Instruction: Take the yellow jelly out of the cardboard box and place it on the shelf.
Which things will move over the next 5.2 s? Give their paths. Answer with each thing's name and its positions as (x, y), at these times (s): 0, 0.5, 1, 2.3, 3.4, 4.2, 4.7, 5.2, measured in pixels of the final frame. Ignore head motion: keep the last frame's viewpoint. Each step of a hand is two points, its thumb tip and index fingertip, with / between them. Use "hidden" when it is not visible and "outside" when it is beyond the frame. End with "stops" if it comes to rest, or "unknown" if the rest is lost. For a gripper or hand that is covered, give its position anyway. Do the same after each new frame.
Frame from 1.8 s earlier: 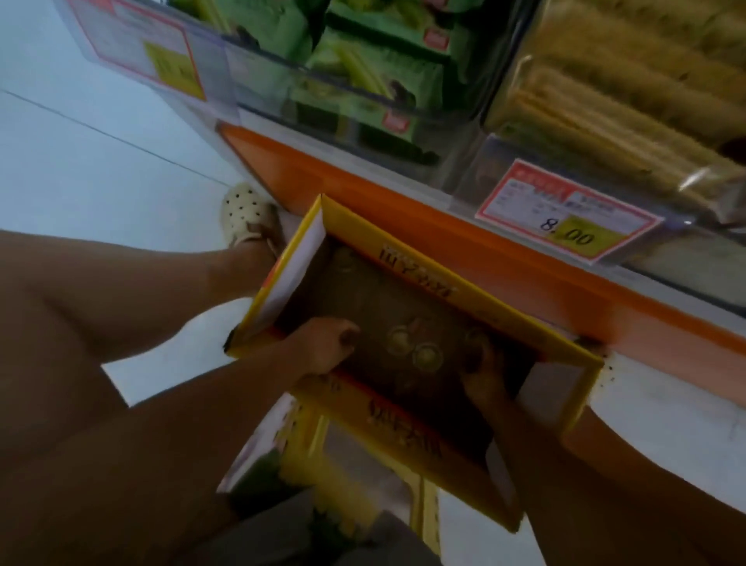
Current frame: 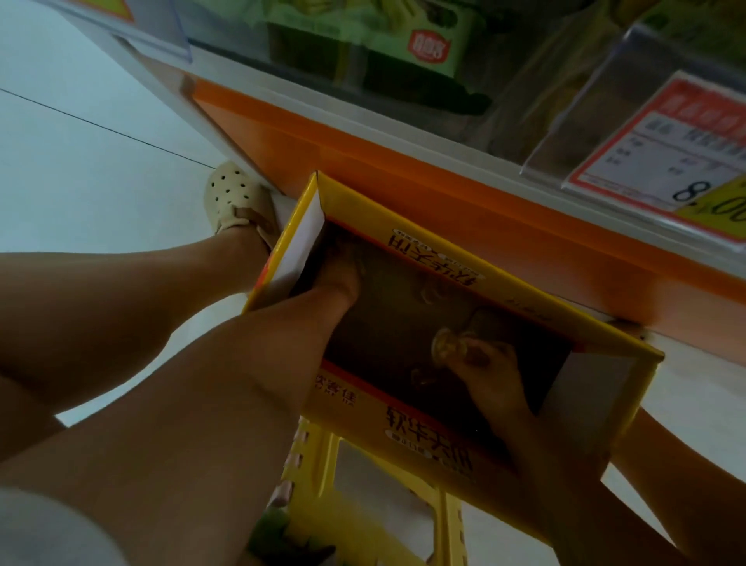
bunch of yellow jelly cups: (446, 347) (458, 348) (458, 346) (488, 364) (491, 361) hidden hidden hidden
bunch of yellow jelly cups: hidden (377, 269) hidden (461, 330) (427, 405) hidden hidden hidden
right hand: (446, 356)/(454, 346) (452, 356)/(463, 348) (451, 348)/(460, 342) (486, 361)/(483, 354) (513, 349)/(464, 348) unknown

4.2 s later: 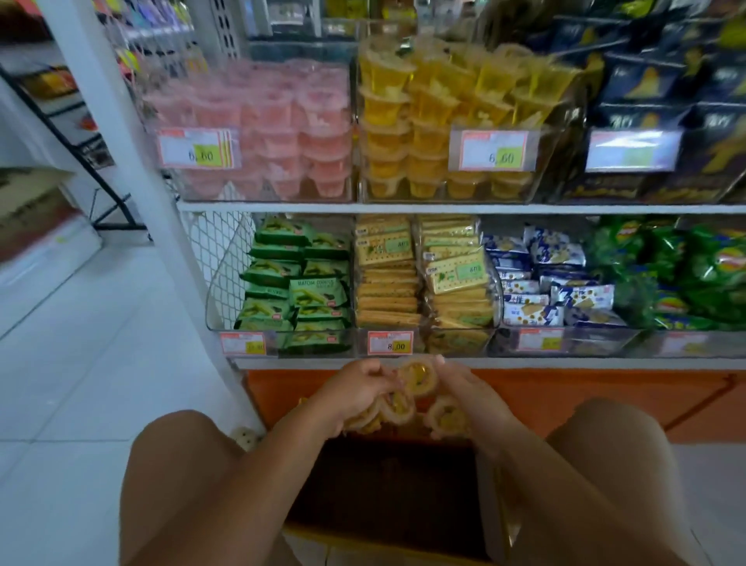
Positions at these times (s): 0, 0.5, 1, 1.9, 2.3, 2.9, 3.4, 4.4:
bunch of yellow jelly cups: (429, 393) (483, 207) outside (432, 26) (403, 37) (387, 28) (380, 37) (418, 23)
bunch of yellow jelly cups: (380, 411) (401, 288) (373, 8) (313, 24) (276, 15) (270, 33) (278, 35) (309, 39)
left hand: (406, 378)/(399, 387) (429, 247)/(440, 267) outside outside outside outside outside outside
right hand: (427, 360)/(418, 361) (499, 208)/(485, 180) outside unknown

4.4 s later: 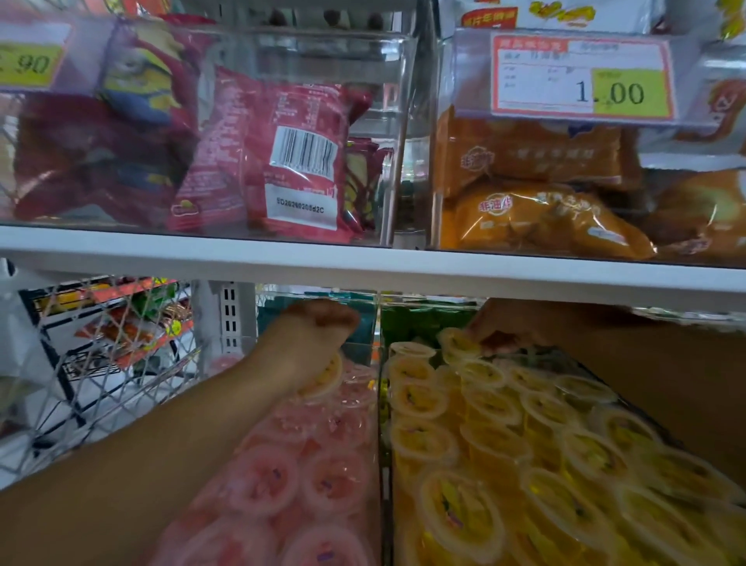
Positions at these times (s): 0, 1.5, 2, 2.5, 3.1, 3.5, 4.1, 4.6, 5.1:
bunch of yellow jelly cups: (458, 344) (499, 360) hidden hidden hidden hidden hidden hidden hidden
bunch of yellow jelly cups: (322, 376) (412, 405) hidden hidden hidden hidden hidden hidden hidden
left hand: (353, 312)/(365, 306) (479, 385)/(480, 366) unknown
right hand: (463, 338)/(455, 348) (510, 346)/(509, 356) outside outside outside outside outside outside outside

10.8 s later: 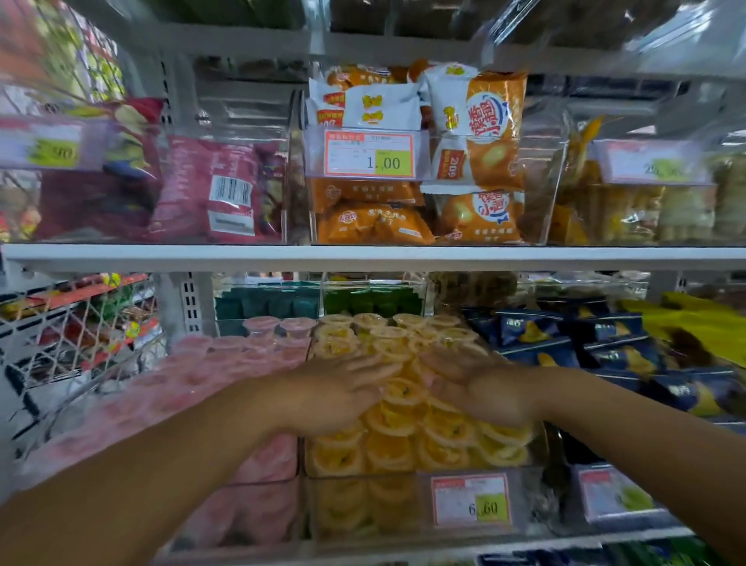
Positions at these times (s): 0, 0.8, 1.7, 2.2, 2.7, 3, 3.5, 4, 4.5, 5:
left hand: (386, 386)/(405, 359) (354, 371)/(362, 342) (321, 381)/(340, 357) (348, 377)/(361, 351) (349, 383)/(364, 358) (344, 380)/(357, 353) (362, 374)/(380, 351) (364, 377)/(386, 358) (362, 386)/(380, 362) (363, 385)/(394, 364)
right hand: (426, 382)/(417, 354) (412, 365)/(403, 345) (375, 370)/(372, 349) (362, 377)/(359, 352) (374, 339)/(384, 321) (355, 348)/(364, 329) (434, 366)/(415, 349) (390, 359)/(381, 345) (361, 349)/(349, 341) (394, 382)/(386, 354)

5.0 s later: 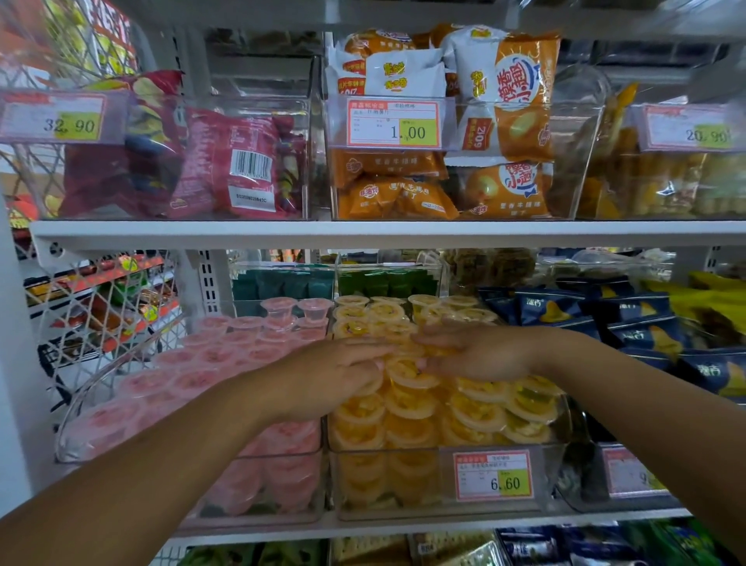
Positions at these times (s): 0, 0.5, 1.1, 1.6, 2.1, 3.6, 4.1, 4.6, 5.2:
left hand: (383, 363)/(414, 342) (414, 354)/(420, 330) (390, 350)/(391, 330) (483, 367)/(469, 336) (479, 355)/(474, 329) (491, 351)/(477, 325) (466, 342)/(464, 319) (437, 334)/(443, 321) (364, 339)/(359, 315)
right hand: (413, 360)/(404, 333) (457, 324)/(444, 309) (474, 301)/(464, 288) (473, 344)/(467, 321) (491, 319)/(476, 313) (511, 354)/(494, 328) (497, 321)/(486, 303) (443, 323)/(437, 311) (445, 325)/(436, 309)

